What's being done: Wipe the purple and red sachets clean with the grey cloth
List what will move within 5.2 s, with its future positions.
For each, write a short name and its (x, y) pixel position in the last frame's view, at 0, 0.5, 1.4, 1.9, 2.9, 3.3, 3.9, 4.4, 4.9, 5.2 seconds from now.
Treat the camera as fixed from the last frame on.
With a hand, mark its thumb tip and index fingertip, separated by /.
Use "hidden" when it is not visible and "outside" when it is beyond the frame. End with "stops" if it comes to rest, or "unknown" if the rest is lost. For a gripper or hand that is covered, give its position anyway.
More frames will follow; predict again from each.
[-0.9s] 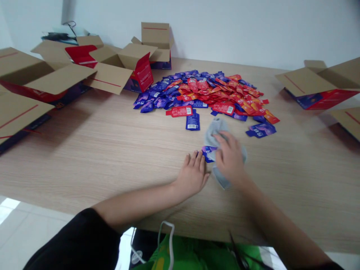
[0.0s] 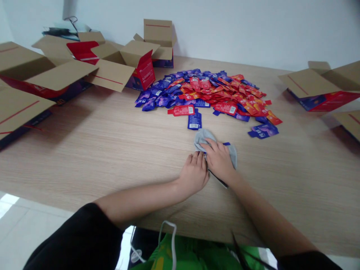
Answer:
grey cloth: (215, 152) (243, 152) (226, 151) (248, 164) (229, 150) (244, 164) (239, 161) (216, 152) (242, 155) (221, 154)
right hand: (208, 154)/(200, 145) (242, 144)/(234, 133) (224, 145)/(218, 132) (242, 154)/(238, 144) (226, 146)/(221, 132) (238, 156)/(236, 144) (231, 160)/(228, 146) (210, 152)/(202, 142) (240, 147)/(235, 135) (212, 156)/(207, 143)

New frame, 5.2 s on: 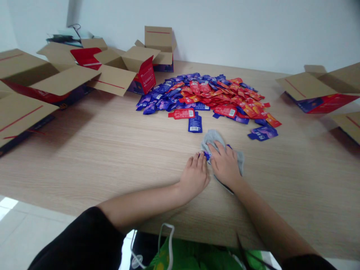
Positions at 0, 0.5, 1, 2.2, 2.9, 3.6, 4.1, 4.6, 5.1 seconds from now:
grey cloth: (222, 156) (234, 147) (245, 159) (226, 156) (226, 156) (229, 157) (216, 155) (244, 160) (246, 173)
right hand: (213, 159)/(207, 145) (233, 151)/(224, 135) (240, 156)/(235, 144) (217, 159)/(214, 147) (219, 160)/(213, 147) (221, 162)/(216, 147) (216, 158)/(207, 144) (243, 151)/(240, 136) (238, 166)/(232, 153)

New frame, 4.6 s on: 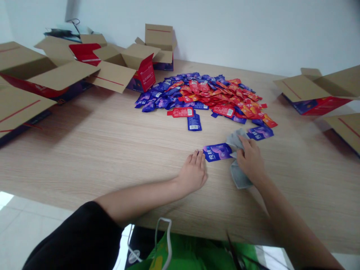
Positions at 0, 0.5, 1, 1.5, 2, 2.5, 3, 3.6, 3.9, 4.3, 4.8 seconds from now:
grey cloth: (240, 158) (241, 171) (232, 174) (213, 157) (226, 119) (227, 160) (217, 172) (222, 161) (238, 167) (217, 161) (226, 163)
purple sachet: (217, 152) (216, 153) (211, 153) (180, 137) (172, 107) (176, 116) stops
red sachet: (223, 110) (223, 110) (223, 110) (223, 110) (217, 126) (209, 144) (210, 156) (211, 157) (213, 157) (217, 154) (213, 157)
left hand: (206, 172)/(204, 155) (206, 172)/(204, 156) (206, 172)/(203, 155) (198, 157)/(200, 141) (192, 122)/(189, 112) (200, 147)/(206, 138) (207, 181)/(202, 162) (207, 183)/(202, 160) stops
right hand: (239, 149)/(236, 135) (234, 164)/(229, 152) (223, 168)/(216, 157) (204, 152)/(195, 143) (223, 112)/(221, 105) (220, 153)/(210, 143) (210, 162)/(202, 148) (214, 155)/(207, 139) (227, 156)/(223, 146) (208, 159)/(200, 147) (220, 152)/(214, 137)

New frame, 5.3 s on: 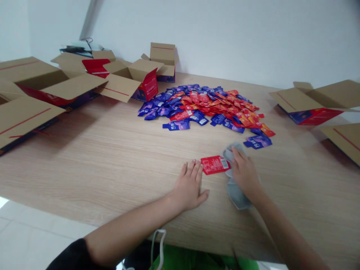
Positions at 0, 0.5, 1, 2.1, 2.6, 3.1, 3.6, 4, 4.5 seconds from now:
grey cloth: (238, 175) (235, 170) (243, 177) (224, 183) (228, 187) (217, 175) (218, 169) (242, 172) (248, 167)
right hand: (233, 161)/(226, 148) (231, 160)/(226, 146) (238, 162)/(231, 150) (218, 173)/(206, 161) (221, 179)/(208, 168) (209, 168)/(200, 155) (218, 158)/(211, 148) (239, 159)/(239, 147) (242, 164)/(237, 151)

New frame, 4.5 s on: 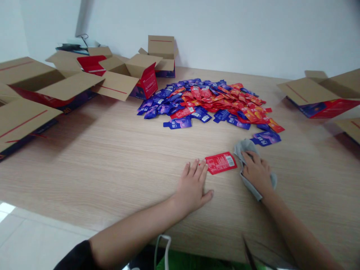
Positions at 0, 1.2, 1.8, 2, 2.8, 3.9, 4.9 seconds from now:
grey cloth: (253, 167) (239, 173) (294, 159) (252, 178) (230, 167) (235, 175) (225, 170)
red sachet: (220, 163) (218, 163) (221, 163) (220, 164) (214, 167) (214, 165) (224, 160)
right hand: (247, 164)/(241, 151) (233, 162)/(238, 148) (273, 155)/(301, 143) (236, 172)/(240, 156) (214, 166)/(212, 155) (219, 173)/(215, 161) (215, 169)/(207, 156)

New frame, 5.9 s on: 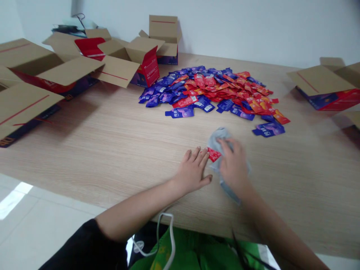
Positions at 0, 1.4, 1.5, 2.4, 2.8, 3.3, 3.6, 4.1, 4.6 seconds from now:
grey cloth: (227, 161) (247, 164) (250, 169) (235, 167) (241, 166) (256, 170) (233, 164) (232, 168) (236, 172)
red sachet: (215, 154) (220, 153) (222, 154) (216, 155) (217, 154) (222, 152) (217, 155) (222, 154) (222, 153)
right hand: (225, 156)/(216, 140) (238, 157)/(235, 145) (243, 154)/(238, 142) (226, 164)/(217, 150) (232, 164)/(224, 148) (249, 157)/(240, 143) (223, 160)/(217, 147) (223, 162)/(215, 149) (228, 167)/(217, 154)

